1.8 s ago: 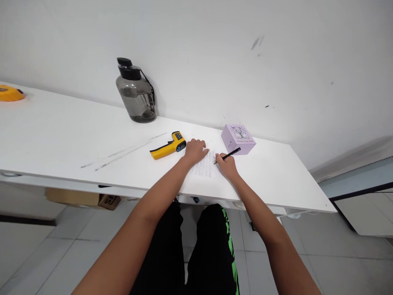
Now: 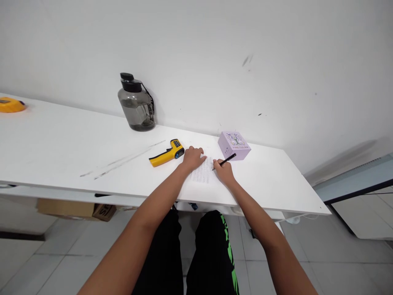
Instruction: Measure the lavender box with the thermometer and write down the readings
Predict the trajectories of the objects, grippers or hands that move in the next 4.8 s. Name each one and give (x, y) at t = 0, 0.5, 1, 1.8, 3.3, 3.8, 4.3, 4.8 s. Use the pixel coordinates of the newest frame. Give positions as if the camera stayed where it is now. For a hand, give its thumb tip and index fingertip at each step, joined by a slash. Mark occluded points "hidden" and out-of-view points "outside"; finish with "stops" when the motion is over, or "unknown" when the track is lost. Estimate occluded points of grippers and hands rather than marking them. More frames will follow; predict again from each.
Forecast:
yellow infrared thermometer: (169, 153) (169, 153) (169, 153) (169, 153) (169, 153) (177, 151) (201, 133) (216, 150)
lavender box: (234, 146) (234, 146) (234, 146) (234, 146) (235, 146) (238, 147) (251, 138) (244, 138)
black pen: (224, 161) (225, 161) (226, 166) (226, 168) (209, 163) (209, 163) (209, 163) hidden
left hand: (205, 156)/(203, 155) (206, 157)/(203, 155) (205, 157)/(203, 155) (206, 157)/(203, 155) (198, 156)/(189, 143) (182, 156)/(174, 147) (207, 134)/(201, 139) (211, 139)/(222, 148)
right hand: (214, 160)/(216, 169) (215, 161)/(217, 169) (214, 159)/(214, 168) (221, 159)/(220, 155) (227, 155)/(245, 148) (230, 154)/(248, 147) (259, 150)/(248, 149) (254, 149)/(242, 148)

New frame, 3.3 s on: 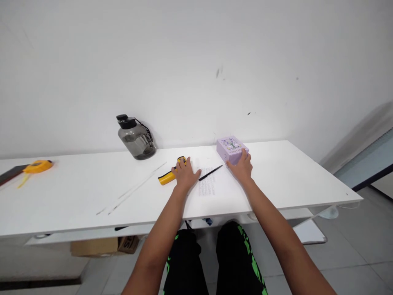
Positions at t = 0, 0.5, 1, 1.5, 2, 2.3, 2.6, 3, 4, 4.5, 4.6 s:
yellow infrared thermometer: (172, 173) (179, 168) (193, 147) (212, 159) stops
lavender box: (232, 150) (235, 150) (244, 138) (237, 140) (228, 142) stops
left hand: (199, 169)/(188, 158) (184, 173)/(176, 165) (198, 147)/(196, 152) (204, 151)/(218, 156) (217, 159)/(215, 156) (217, 161)/(216, 157) stops
right hand: (227, 161)/(243, 149) (230, 159)/(247, 147) (256, 148)/(246, 149) (251, 149)/(240, 150) (238, 152)/(236, 151) stops

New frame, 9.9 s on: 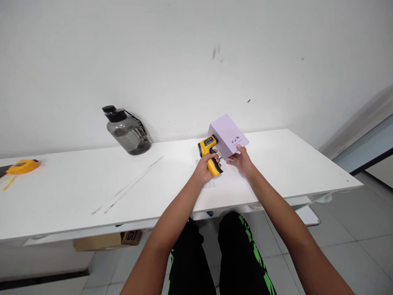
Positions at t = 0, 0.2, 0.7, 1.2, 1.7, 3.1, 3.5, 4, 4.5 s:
yellow infrared thermometer: (209, 152) (209, 151) (209, 152) (209, 151) (209, 151) (210, 152) (196, 155) (188, 160) (188, 160)
lavender box: (228, 135) (228, 135) (229, 135) (229, 135) (229, 135) (240, 139) (239, 138) (242, 140) (242, 139)
black pen: hidden hidden hidden hidden hidden (223, 167) (223, 167) (223, 167) (213, 172)
left hand: (216, 155)/(215, 151) (216, 155)/(215, 151) (216, 155)/(215, 151) (216, 155)/(215, 151) (216, 155)/(215, 152) (213, 149)/(216, 150) (201, 165)/(194, 160) (198, 162)/(186, 164) (198, 162)/(187, 162)
right hand: (237, 144)/(233, 145) (237, 144)/(233, 145) (237, 144)/(234, 145) (238, 144)/(235, 145) (238, 144)/(235, 145) (235, 148)/(253, 139) (234, 151)/(249, 140) (232, 154)/(227, 145) (219, 164)/(217, 161)

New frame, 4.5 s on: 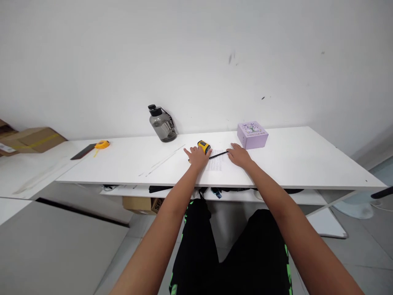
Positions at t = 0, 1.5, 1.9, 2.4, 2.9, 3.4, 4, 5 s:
black pen: (219, 154) (225, 148) (220, 151) (221, 153) (222, 152) (223, 152) (226, 152) (227, 151)
right hand: (229, 153)/(227, 151) (222, 147)/(223, 159) (219, 152)/(221, 160) stops

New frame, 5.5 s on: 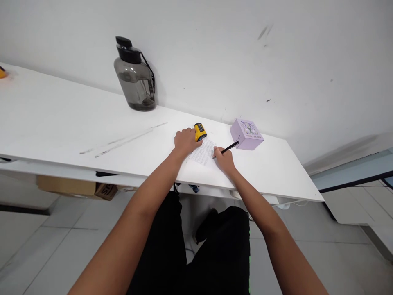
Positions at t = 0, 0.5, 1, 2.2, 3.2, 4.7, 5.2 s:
yellow infrared thermometer: (200, 132) (199, 129) (194, 122) (181, 116) hidden (191, 124) (188, 124)
lavender box: (247, 134) (247, 134) (247, 134) (247, 134) (246, 131) (249, 121) (242, 121)
black pen: (227, 149) (226, 147) (226, 134) (209, 150) stops
left hand: (202, 140)/(196, 133) (201, 138)/(195, 130) (196, 130)/(190, 121) (189, 121)/(176, 112) unknown
right hand: (215, 147)/(215, 158) (216, 140)/(211, 145) (220, 125)/(213, 137) (213, 146)/(206, 141) (236, 135)/(262, 134) (258, 133)/(246, 129) (253, 131)/(242, 128)

